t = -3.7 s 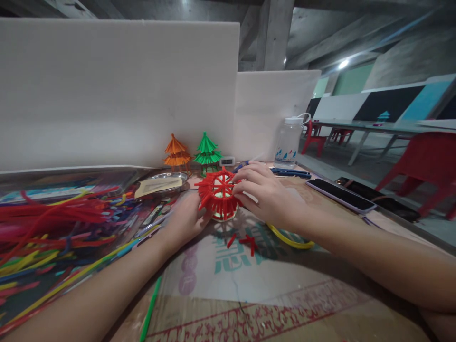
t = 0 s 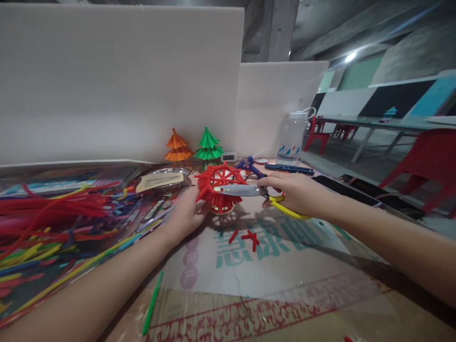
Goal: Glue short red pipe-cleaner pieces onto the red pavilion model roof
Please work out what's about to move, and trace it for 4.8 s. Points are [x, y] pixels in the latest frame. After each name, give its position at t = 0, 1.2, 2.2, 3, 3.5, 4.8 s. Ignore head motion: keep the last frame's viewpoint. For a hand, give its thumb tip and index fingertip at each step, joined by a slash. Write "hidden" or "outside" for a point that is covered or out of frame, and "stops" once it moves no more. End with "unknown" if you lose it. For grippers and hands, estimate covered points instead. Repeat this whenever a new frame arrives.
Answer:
scissors with red and yellow handles: [265, 194] [266, 194] hidden [286, 196] stops

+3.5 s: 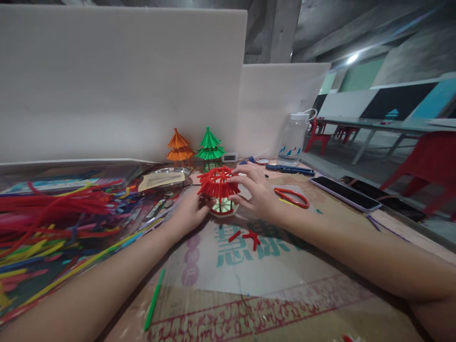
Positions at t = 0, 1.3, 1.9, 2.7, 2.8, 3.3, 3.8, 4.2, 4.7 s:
left hand: [214, 200]/[216, 195] [215, 200]/[216, 193] [215, 201]/[216, 194] [193, 171]/[195, 171] [208, 182]/[209, 172] [212, 197]/[193, 162] [215, 200]/[207, 181] [213, 202]/[211, 197] [216, 204]/[214, 200]
right hand: [228, 196]/[227, 183] [228, 199]/[225, 181] [233, 202]/[225, 185] [238, 197]/[235, 199] [236, 194]/[235, 196] [226, 183]/[225, 180] [235, 166]/[235, 170] [255, 158]/[260, 162] [231, 194]/[226, 180]

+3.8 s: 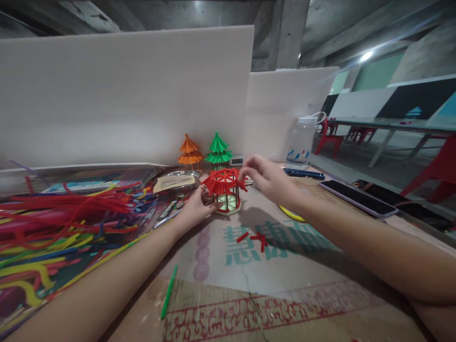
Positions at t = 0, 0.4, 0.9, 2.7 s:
left hand: [224, 202]/[216, 184] [221, 205]/[220, 200] [224, 206]/[223, 202] [224, 203]/[223, 194]
right hand: [242, 170]/[243, 174] [262, 162]/[267, 166] [239, 197]/[234, 184] [266, 166]/[262, 167]

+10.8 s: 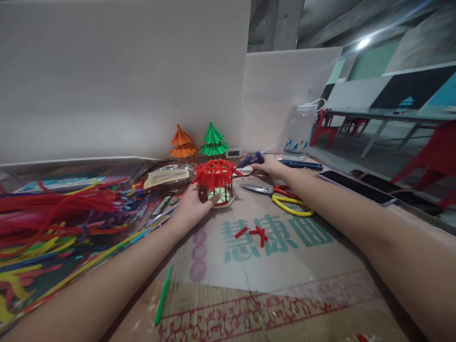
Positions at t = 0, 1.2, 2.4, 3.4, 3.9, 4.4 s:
short red pipe-cleaner piece: hidden hidden [285, 188] [244, 180] [242, 184] [239, 188]
short red pipe-cleaner piece: [241, 232] [233, 215] stops
right hand: [251, 167]/[255, 167] [241, 207]/[239, 208] [291, 190]/[278, 187] [242, 186]/[246, 196] [241, 193]/[245, 203] [236, 194]/[244, 204]

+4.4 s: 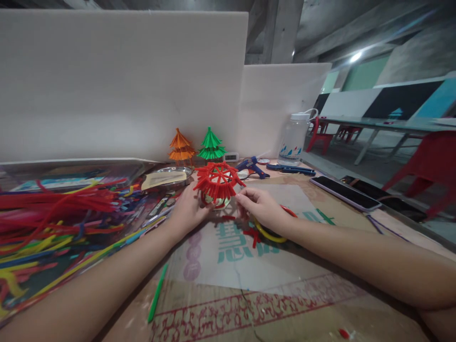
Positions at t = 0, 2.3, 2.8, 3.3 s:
right hand: [231, 196]/[239, 206] [228, 201]/[230, 210] [228, 202]/[231, 212] [232, 192]/[242, 207]

